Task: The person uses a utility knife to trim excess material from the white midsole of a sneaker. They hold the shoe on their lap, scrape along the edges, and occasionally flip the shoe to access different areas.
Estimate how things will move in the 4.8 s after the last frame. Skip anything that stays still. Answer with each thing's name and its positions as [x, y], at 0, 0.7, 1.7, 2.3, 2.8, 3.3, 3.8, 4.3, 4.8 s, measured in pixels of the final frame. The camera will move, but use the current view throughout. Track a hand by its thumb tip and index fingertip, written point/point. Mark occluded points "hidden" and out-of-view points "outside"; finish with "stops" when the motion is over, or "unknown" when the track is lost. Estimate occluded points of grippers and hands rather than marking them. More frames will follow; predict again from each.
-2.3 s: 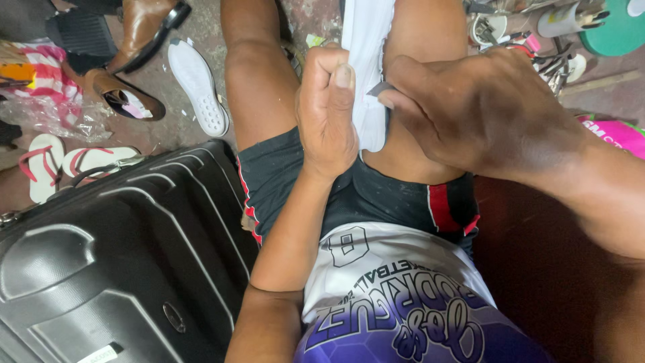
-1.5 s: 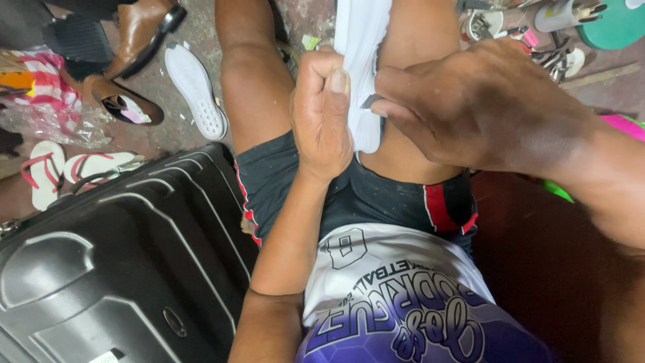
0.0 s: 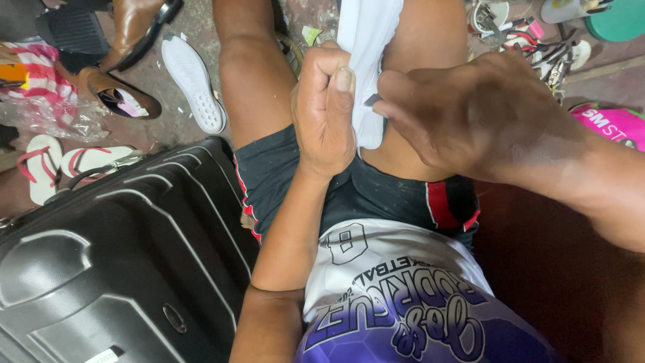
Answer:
white sneaker sole with blue-gray tread: [367, 55] [366, 54] [366, 57] [368, 59] [331, 38] [357, 1] outside [319, 32] [309, 49]
utility knife: [375, 100] [376, 95] [373, 103] [374, 108] [418, 95] [443, 77] [440, 95] [418, 119] [402, 135]
left hand: [343, 71]/[353, 79] [343, 72]/[351, 79] [344, 72]/[351, 80] [344, 78]/[347, 79] [308, 86]/[332, 81] [357, 104]/[332, 82] [349, 112]/[337, 112] [333, 125]/[323, 125] [296, 67]/[305, 83]
right hand: [382, 116]/[409, 105] [385, 111]/[406, 95] [385, 122]/[408, 107] [389, 123]/[410, 104] [375, 141]/[393, 77] [377, 128]/[414, 19] [366, 137]/[415, 34] [381, 145]/[370, 70] [375, 154]/[363, 93]

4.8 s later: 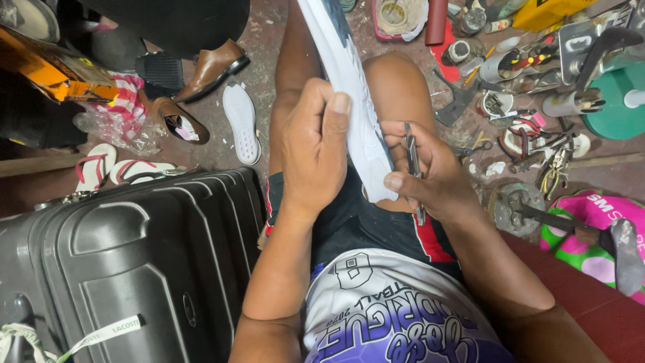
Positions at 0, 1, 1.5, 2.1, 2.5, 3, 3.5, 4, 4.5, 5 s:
white sneaker sole with blue-gray tread: [349, 89] [375, 93] [384, 99] [395, 98] [394, 98] [395, 98] [396, 101] stops
utility knife: [413, 166] [422, 163] [426, 164] [418, 126] [409, 127] [408, 128] [406, 129] [404, 129] [401, 134] [405, 136]
left hand: [340, 97]/[343, 111] [358, 110]/[366, 117] [373, 105]/[382, 109] [383, 112]/[384, 123] stops
right hand: [389, 178]/[384, 131] [393, 195]/[402, 136] [392, 178]/[406, 147] [417, 127]/[418, 129] [406, 131]/[420, 133] [406, 135]/[424, 136] [406, 136]/[421, 136] [405, 138]/[420, 136] [405, 141]/[419, 141] [408, 146]/[426, 142]

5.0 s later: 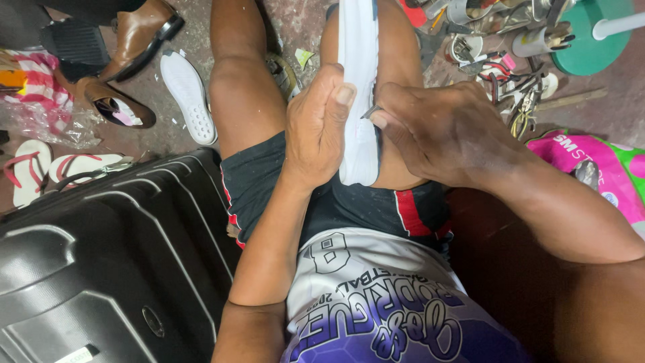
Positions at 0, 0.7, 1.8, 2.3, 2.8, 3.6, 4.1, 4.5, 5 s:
white sneaker sole with blue-gray tread: [360, 73] [362, 74] [362, 75] [363, 75] [364, 76] [369, 78] [371, 79] [370, 77] [366, 76]
utility knife: [372, 110] [372, 110] [375, 110] [373, 113] [380, 111] [379, 115] [382, 118] [383, 118] [374, 117]
left hand: [346, 87]/[349, 96] [348, 86]/[351, 91] [349, 86]/[357, 97] [349, 88]/[356, 94] [350, 86]/[361, 86] [357, 89]/[356, 98] [358, 91]/[357, 91] [354, 86]/[355, 100] [355, 87]/[358, 95]
right hand: [376, 121]/[396, 115] [378, 120]/[394, 113] [379, 118]/[397, 111] [381, 122]/[391, 109] [387, 117]/[406, 113] [389, 124]/[404, 117] [392, 127]/[409, 119] [392, 125]/[407, 115] [382, 126]/[403, 116]

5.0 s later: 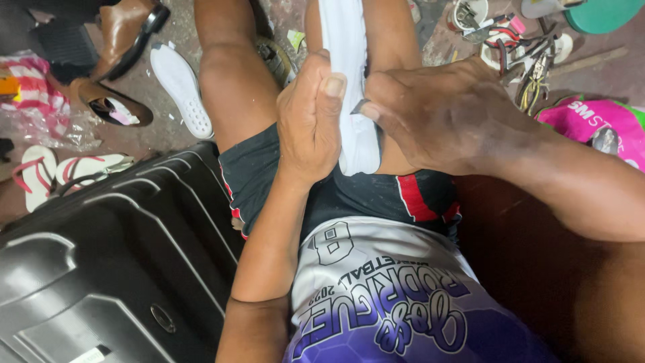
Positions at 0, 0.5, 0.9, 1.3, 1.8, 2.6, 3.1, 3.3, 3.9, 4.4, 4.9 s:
utility knife: [361, 106] [372, 89] [365, 84] [363, 91] [365, 92] [363, 88] [362, 91] stops
right hand: [370, 114]/[391, 102] [380, 103]/[389, 91] [371, 97]/[382, 91] [370, 102]/[385, 98] [371, 103]/[381, 97] [367, 98]/[381, 92] [369, 100]/[382, 94] stops

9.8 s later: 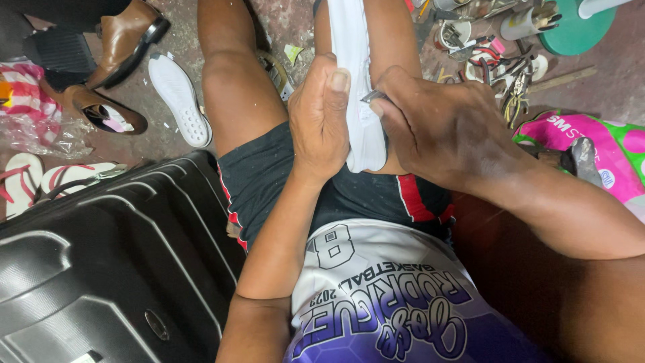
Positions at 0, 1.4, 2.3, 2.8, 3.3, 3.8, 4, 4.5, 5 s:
utility knife: [373, 96] [371, 107] [376, 104] [377, 101] [377, 102] [376, 110] [376, 113] [373, 107] [379, 101]
left hand: [337, 74]/[344, 88] [341, 78]/[348, 92] [345, 80]/[349, 91] [345, 81]/[349, 94] [343, 80]/[349, 91] [346, 84]/[350, 96] [347, 85]/[350, 97] [342, 80]/[356, 88] [330, 84]/[344, 97]
right hand: [377, 107]/[393, 101] [385, 120]/[374, 100] [382, 119]/[397, 107] [385, 112]/[401, 107] [381, 116]/[397, 106] [387, 123]/[380, 103] [393, 125]/[397, 113] [383, 119]/[396, 109] [391, 114]/[393, 102]

